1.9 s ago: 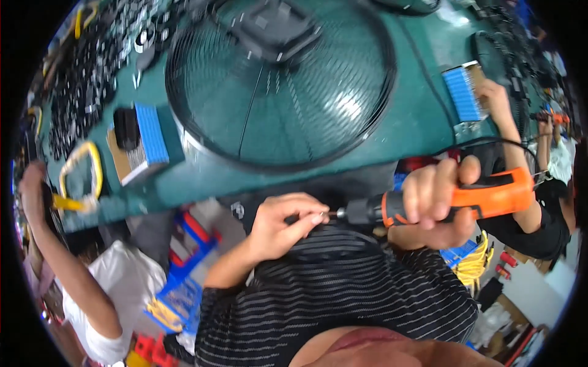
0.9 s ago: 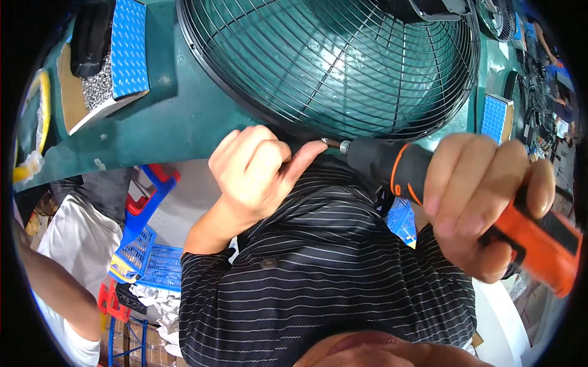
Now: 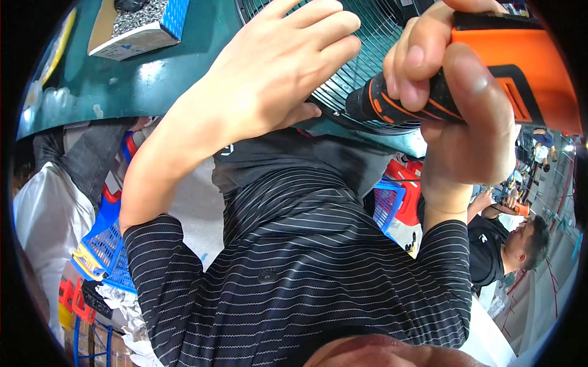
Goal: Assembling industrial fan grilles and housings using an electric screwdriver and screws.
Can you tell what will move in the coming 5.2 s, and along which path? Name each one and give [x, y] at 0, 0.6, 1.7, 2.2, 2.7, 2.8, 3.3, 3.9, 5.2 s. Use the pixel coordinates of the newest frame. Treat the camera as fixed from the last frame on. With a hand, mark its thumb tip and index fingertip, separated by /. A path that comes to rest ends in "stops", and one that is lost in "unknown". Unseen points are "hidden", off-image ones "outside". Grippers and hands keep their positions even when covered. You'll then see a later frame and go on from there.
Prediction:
orange and black electric screwdriver: [469, 78] [467, 112] [456, 174] [453, 154] [488, 150] [482, 152] [446, 143] [483, 178] [505, 208]
black fan grille with motor housing: [367, 55] [382, 54] [388, 50] [379, 44] [368, 34] [366, 29] [367, 26] [370, 56] [370, 56]
left hand: [311, 100]/[355, 39] [318, 99]/[357, 50] [327, 84]/[354, 54] [328, 80]/[352, 63] [310, 61]/outside outside outside [125, 17]/[125, 9] [263, 111]/[269, 102]
right hand: [507, 67]/outside [492, 84]/outside [465, 225]/[532, 151] [448, 213]/[515, 146] [525, 166]/[525, 134] [508, 152]/[505, 132] [450, 133]/[444, 122] [480, 163]/[490, 159] [508, 214]/[513, 182]

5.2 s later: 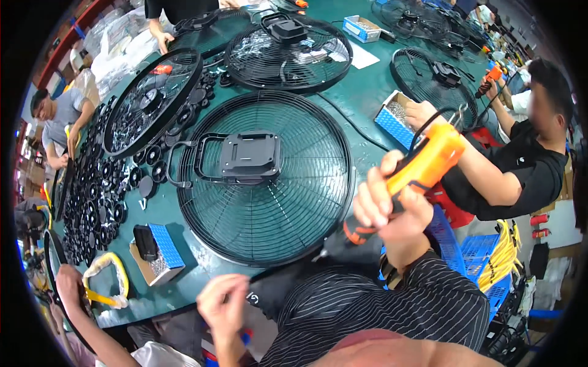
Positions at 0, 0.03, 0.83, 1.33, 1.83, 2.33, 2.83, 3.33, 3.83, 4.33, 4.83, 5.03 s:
orange and black electric screwdriver: [402, 188] [391, 194] [352, 238] [319, 259] [263, 275] [234, 280] [227, 289] [225, 280] [200, 279] [215, 280] [217, 254] [227, 255]
black fan grille with motor housing: [266, 176] [266, 176] [266, 176] [266, 176] [266, 176] [266, 176] [266, 176] [266, 176] [270, 184] [273, 183] [250, 186] [255, 179]
small silver screw: hidden hidden [292, 284] [292, 287] [238, 270] [236, 268] [236, 270] [234, 270] hidden hidden hidden hidden
left hand: [228, 282]/[226, 278] [249, 282]/[246, 278] [284, 289]/[287, 283] [290, 292]/[292, 283] [268, 272]/[251, 282] [270, 272]/[254, 284] [271, 273]/[253, 282] [269, 271]/[252, 279] [259, 272]/[231, 242] [261, 269]/[232, 241] [256, 268]/[226, 245] [257, 267]/[226, 243]
right hand: [411, 187]/[386, 159] [407, 197]/[383, 166] [380, 248]/[357, 213] [351, 269]/[328, 224] [277, 318]/[245, 276] [242, 325]/[208, 282] [236, 326]/[205, 298] [240, 318]/[205, 286] [212, 305]/[175, 270] [224, 313]/[181, 267] [244, 256]/[202, 250] [252, 268]/[207, 252]

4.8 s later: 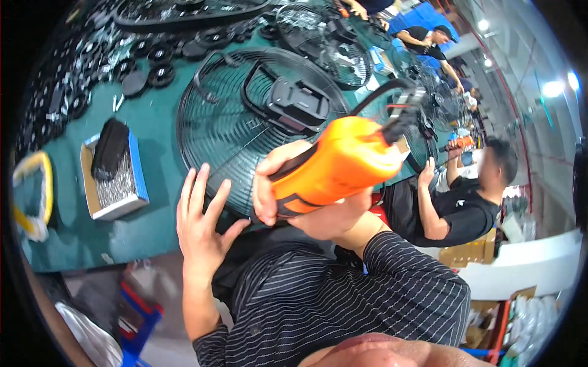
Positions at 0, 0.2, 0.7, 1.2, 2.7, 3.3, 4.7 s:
orange and black electric screwdriver: [322, 174] [328, 181] [324, 210] [329, 214] [381, 187] [382, 180] [395, 216]
black fan grille with motor housing: [257, 133] [266, 129] stops
left hand: [240, 224]/[228, 183] [239, 222]/[230, 181] [236, 221]/[228, 179] [245, 225]/[236, 204] [190, 270]/[182, 274] [232, 86]/[239, 74] [386, 167]/[385, 165]
right hand: [392, 179]/[260, 168] [387, 194]/[259, 175] [252, 237]/[260, 209] [265, 237]/[272, 216] [420, 172]/[395, 159] [404, 172]/[386, 161] [405, 230]/[386, 207]

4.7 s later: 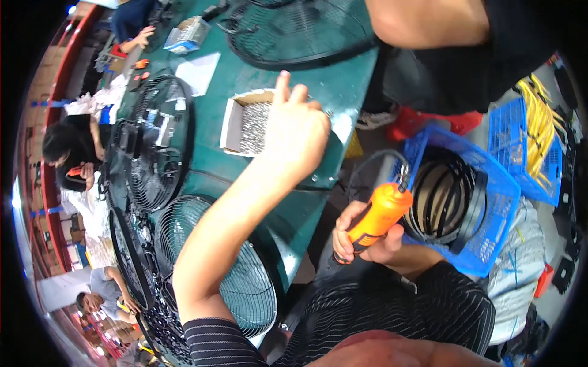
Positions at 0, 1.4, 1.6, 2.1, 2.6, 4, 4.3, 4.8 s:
orange and black electric screwdriver: [369, 225] [361, 247] [358, 245] [358, 246] [357, 248] [278, 353] [251, 355] [246, 354]
left hand: [316, 132]/[314, 130] [310, 110]/[306, 107] [311, 115]/[313, 109] [313, 114]/[315, 112] [318, 120]/[319, 112] [292, 338]/[290, 336] [289, 339]/[283, 335] [290, 338]/[287, 332]
right hand: [408, 228]/[346, 225] [387, 246]/[337, 242] [380, 244]/[332, 242] [378, 246]/[332, 245] [379, 247]/[333, 247] outside/[242, 342] outside/[211, 355] outside/[210, 354]

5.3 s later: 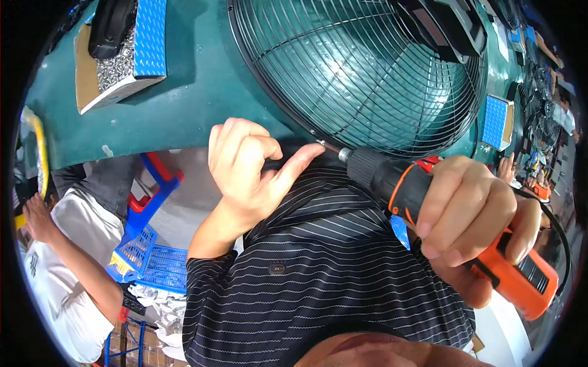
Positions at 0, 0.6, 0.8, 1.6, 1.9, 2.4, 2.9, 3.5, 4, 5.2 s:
orange and black electric screwdriver: [455, 225] [431, 224] [428, 225] [422, 210] [387, 247] [375, 250] [385, 243] [397, 234] [512, 189] [504, 138]
black fan grille with motor housing: [367, 60] [367, 60] [367, 60] [367, 60] [367, 60] [377, 57] [381, 51] [382, 56] [400, 29] [400, 29]
small silver screw: [321, 142] [330, 140] [334, 140] [333, 141] [330, 140] [300, 128] hidden hidden [313, 126] hidden
left hand: [317, 153]/[279, 155] [317, 153]/[281, 154] [318, 152]/[281, 155] [316, 152]/[280, 157] [316, 151]/[284, 138] [299, 138]/[333, 80] [305, 133]/[334, 84] [312, 117]/[330, 80] [301, 124]/[290, 34] [113, 84]/[101, 59]
right hand: [464, 308]/[512, 257] [407, 340]/[479, 293] [395, 351]/[487, 290] [386, 333]/[441, 287] [356, 336]/[399, 356] [340, 333]/[390, 357] [353, 332]/[389, 347] [374, 326]/[413, 330] [558, 218]/[563, 184] [508, 127]/[507, 119]

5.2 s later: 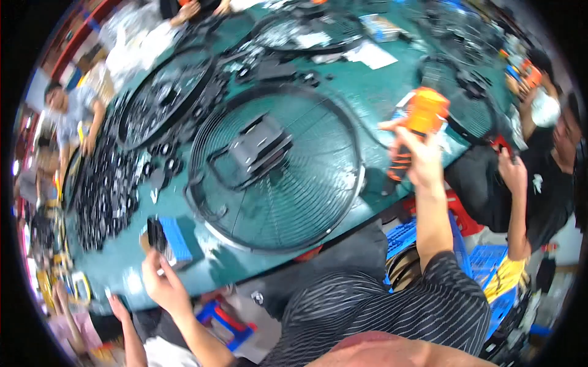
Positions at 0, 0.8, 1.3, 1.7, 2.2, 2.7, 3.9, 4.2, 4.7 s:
orange and black electric screwdriver: [412, 138] [436, 168] [433, 162] [436, 186] [372, 235] [380, 223] [261, 255] [261, 257] [243, 261]
small silver screw: hidden hidden hidden hidden [291, 262] [297, 266] [240, 250] stops
left hand: [168, 258]/[158, 248] [166, 249]/[164, 249] [151, 251]/[151, 243] [189, 260]/[185, 255] [287, 267]/[280, 256] [290, 270]/[287, 262] [268, 257]/[254, 266] stops
right hand: [402, 128]/[399, 121] [430, 152]/[428, 135] [421, 154]/[426, 134] [446, 177]/[439, 152] [401, 243]/[381, 204] [378, 241]/[365, 204] [262, 296]/[238, 252] [249, 308]/[227, 261] [224, 304]/[206, 267]

